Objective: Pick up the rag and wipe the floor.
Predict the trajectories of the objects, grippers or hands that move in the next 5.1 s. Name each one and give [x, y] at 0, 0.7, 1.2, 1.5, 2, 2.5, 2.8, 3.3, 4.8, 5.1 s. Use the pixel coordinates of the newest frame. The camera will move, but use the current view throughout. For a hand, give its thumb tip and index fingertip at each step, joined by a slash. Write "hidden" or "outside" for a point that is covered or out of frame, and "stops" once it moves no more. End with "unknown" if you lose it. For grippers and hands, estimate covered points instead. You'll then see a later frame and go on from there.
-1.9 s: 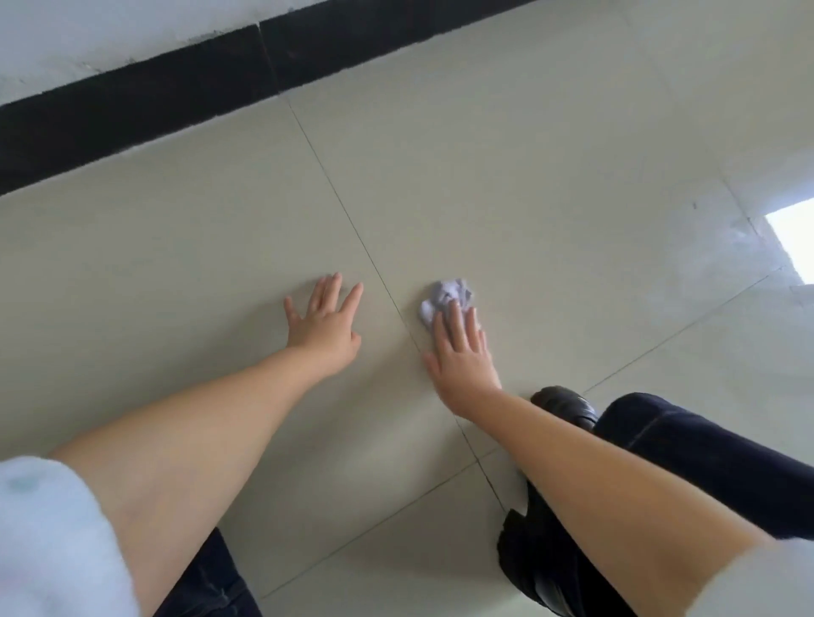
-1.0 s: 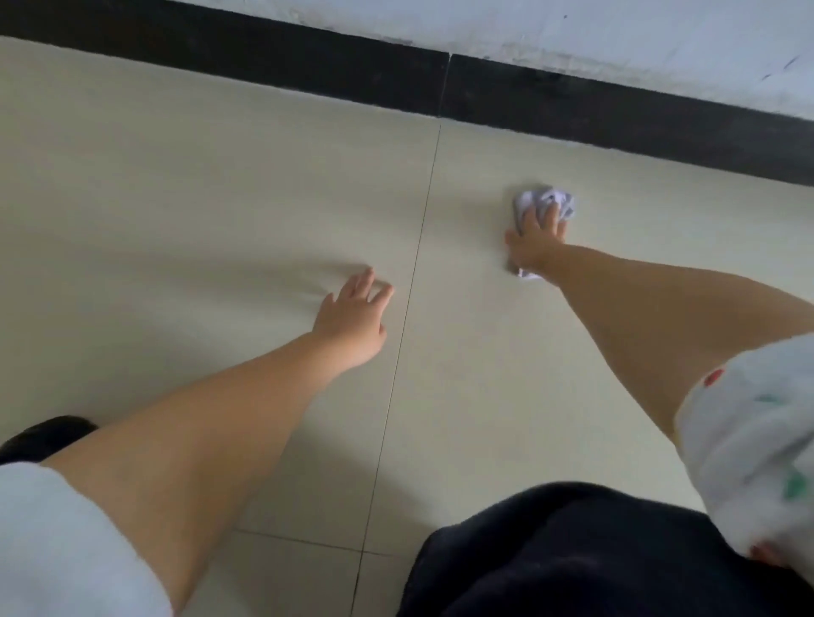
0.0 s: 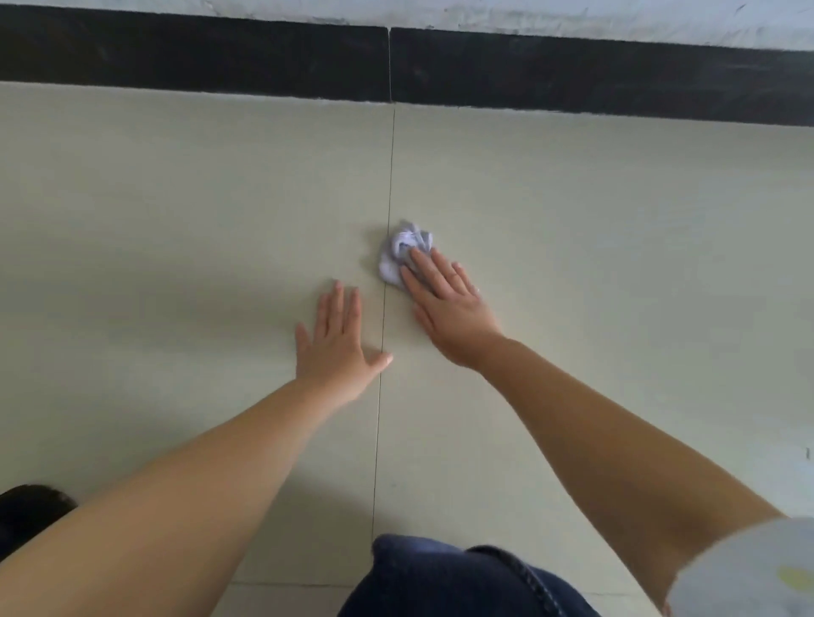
pale lavender rag: [407, 256] [365, 172] [466, 161] [596, 181] [407, 335] [560, 335] [567, 364] [448, 406] [703, 325] [703, 325]
left hand: [389, 348]/[351, 285] [387, 360]/[350, 290] [391, 361]/[348, 291] [387, 360]/[346, 291] [386, 360]/[348, 289] [418, 351]/[431, 300] [435, 360]/[456, 312] [476, 351]/[475, 316] [556, 329]/[559, 247] [542, 323]/[563, 240]
right hand: [416, 302]/[405, 263] [378, 211]/[365, 173] [435, 198]/[456, 161] [566, 224]/[585, 189] [416, 395]/[408, 351] [517, 381]/[543, 345] [561, 423]/[562, 377] [426, 473]/[442, 420] [668, 341]/[684, 320] [673, 360]/[679, 319]

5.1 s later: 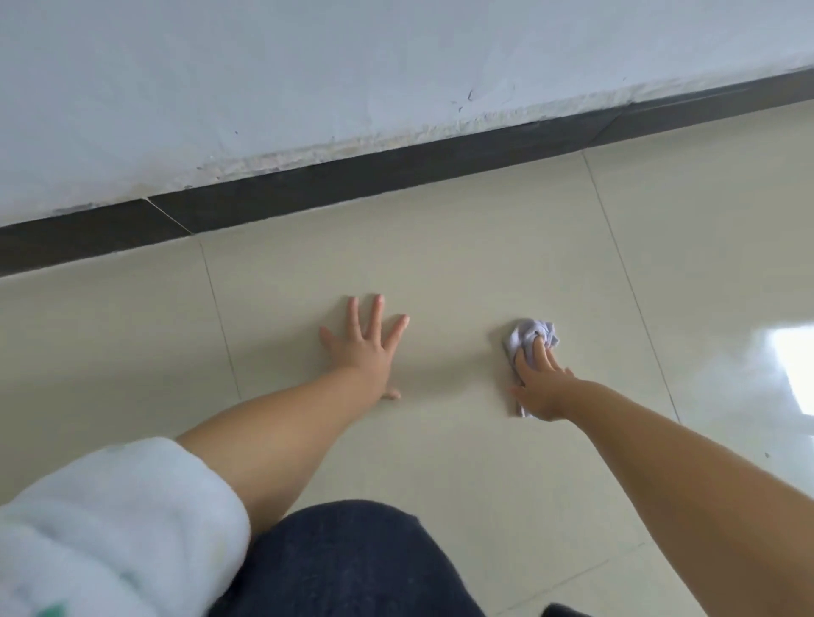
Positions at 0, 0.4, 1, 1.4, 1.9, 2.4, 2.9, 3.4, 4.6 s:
pale lavender rag: [532, 349] [533, 345] [425, 255] [433, 240] [510, 222] [672, 228] [573, 314] [574, 370] [651, 265]
left hand: [404, 393]/[401, 311] [399, 393]/[402, 311] [447, 379]/[414, 336] [430, 376]/[407, 341] [456, 368]/[429, 333] [451, 396]/[422, 368] [481, 377]/[454, 353] [528, 393]/[506, 361] [595, 330]/[585, 288]
right hand: [517, 388]/[516, 344] [513, 394]/[516, 344] [435, 303]/[415, 264] [442, 278]/[426, 241] [496, 260]/[498, 218] [637, 250]/[659, 226] [582, 365]/[573, 324] [598, 416]/[575, 377] [641, 308]/[638, 274]

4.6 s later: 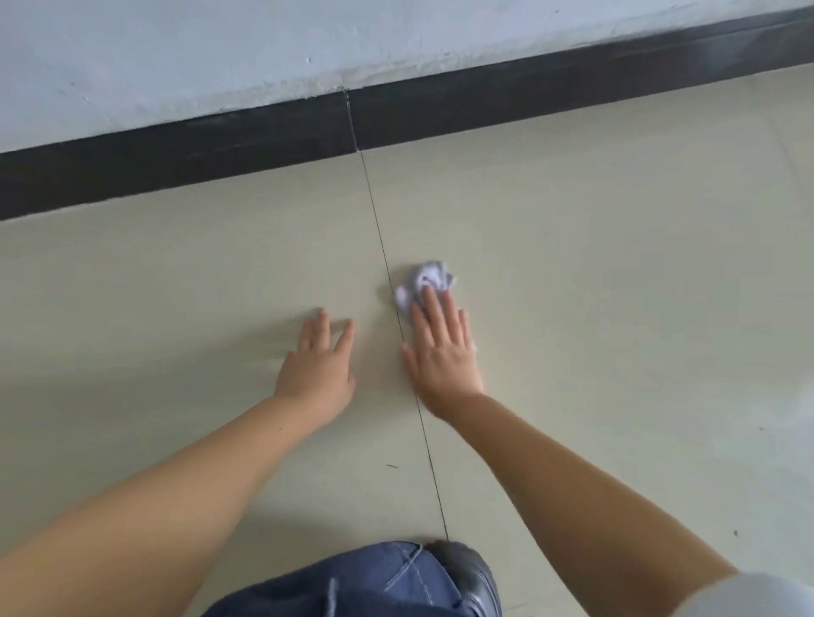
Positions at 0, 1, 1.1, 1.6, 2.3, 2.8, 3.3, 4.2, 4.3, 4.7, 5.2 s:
pale lavender rag: [426, 289] [541, 182] [602, 176] [456, 155] [464, 246] [487, 316] [611, 267] [509, 307] [508, 307] [488, 197] [615, 165]
left hand: [345, 364]/[346, 313] [325, 363]/[338, 312] [324, 364]/[339, 312] [323, 364]/[342, 311] [321, 354]/[335, 314] [314, 387]/[325, 354] [420, 255]/[422, 247] [459, 350]/[462, 277] [457, 352]/[462, 279] [476, 340]/[465, 273] [498, 340]/[482, 290]
right hand: [405, 340]/[416, 298] [518, 226]/[526, 187] [566, 196]/[592, 172] [447, 194]/[443, 160] [463, 294]/[462, 254] [507, 380]/[476, 320] [642, 263]/[602, 266] [525, 366]/[504, 311] [523, 355]/[505, 319] [497, 241]/[479, 205] [610, 204]/[603, 167]

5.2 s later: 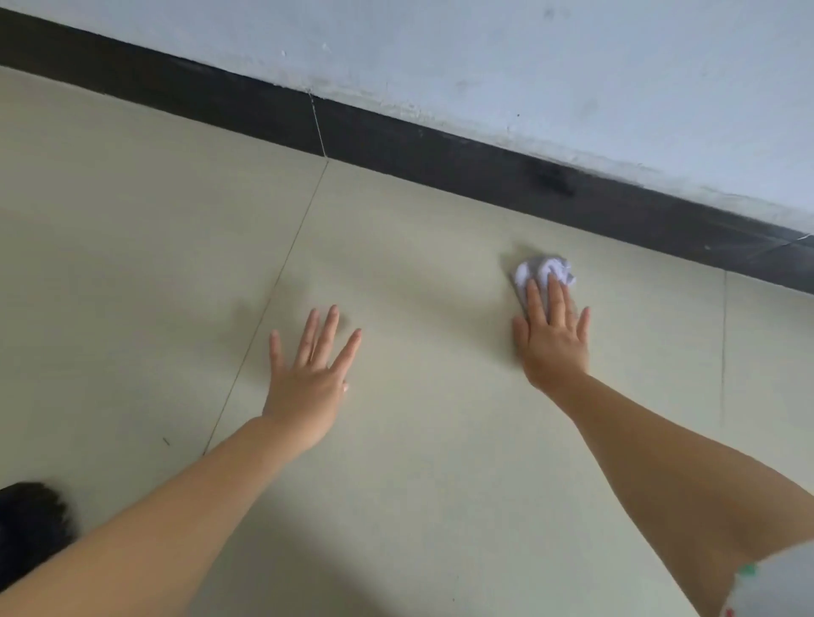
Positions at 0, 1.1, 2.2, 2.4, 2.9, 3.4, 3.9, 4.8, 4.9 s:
pale lavender rag: [543, 281] [495, 321] [704, 498] [511, 459] [685, 505] [506, 476] [566, 478] [725, 486] outside
left hand: [346, 383]/[355, 328] [353, 376]/[357, 336] [353, 436]/[375, 378] [346, 423]/[378, 374] [371, 443]/[385, 390] [407, 452]/[419, 405] [484, 457]/[505, 412] [558, 479]/[573, 430] [572, 471]/[586, 402]
right hand: [521, 315]/[534, 278] [452, 367]/[481, 333] [647, 508]/[690, 488] [458, 512]/[492, 466] [640, 540]/[672, 504] [513, 545]/[508, 492] [534, 538]/[558, 487] [705, 540]/[721, 491] outside

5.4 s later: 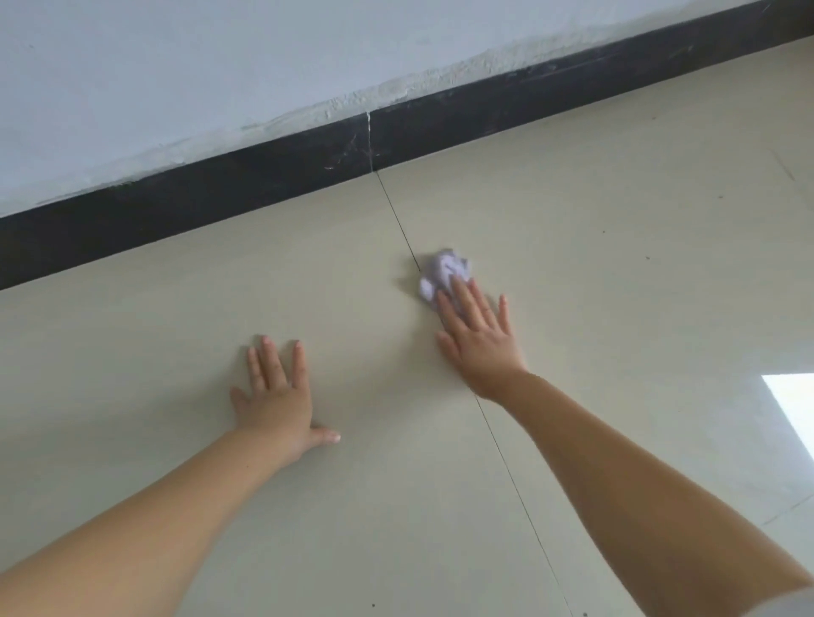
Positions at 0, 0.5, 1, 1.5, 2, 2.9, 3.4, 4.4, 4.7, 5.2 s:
pale lavender rag: [445, 279] [374, 270] [375, 215] [492, 330] [654, 388] outside hidden hidden hidden hidden
left hand: [340, 430]/[293, 339] [342, 432]/[293, 343] [343, 429]/[294, 342] [346, 429]/[299, 340] [191, 545]/[206, 470] outside unknown
right hand: [441, 329]/[439, 289] [394, 322]/[381, 290] [369, 263]/[370, 222] [466, 380]/[483, 340] [635, 437]/[636, 386] outside unknown

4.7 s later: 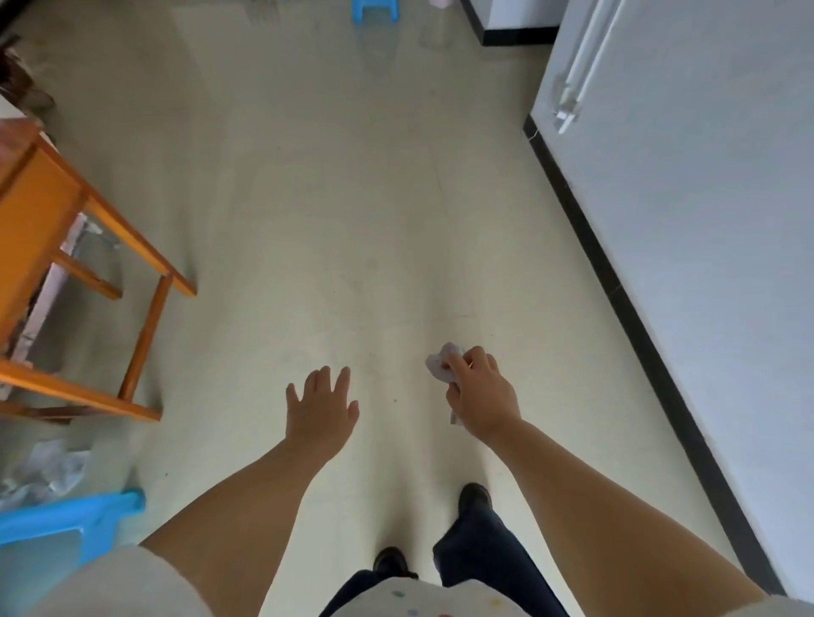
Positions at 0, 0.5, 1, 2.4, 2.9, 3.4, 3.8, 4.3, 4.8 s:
pale lavender rag: [446, 365] [439, 210] [388, 107] outside outside outside outside outside outside
left hand: [353, 396]/[343, 362] [379, 227]/[370, 211] [337, 131]/[331, 122] outside outside outside outside outside outside
right hand: [457, 381]/[450, 352] [449, 214]/[440, 205] [395, 107]/[386, 103] outside outside outside outside outside outside

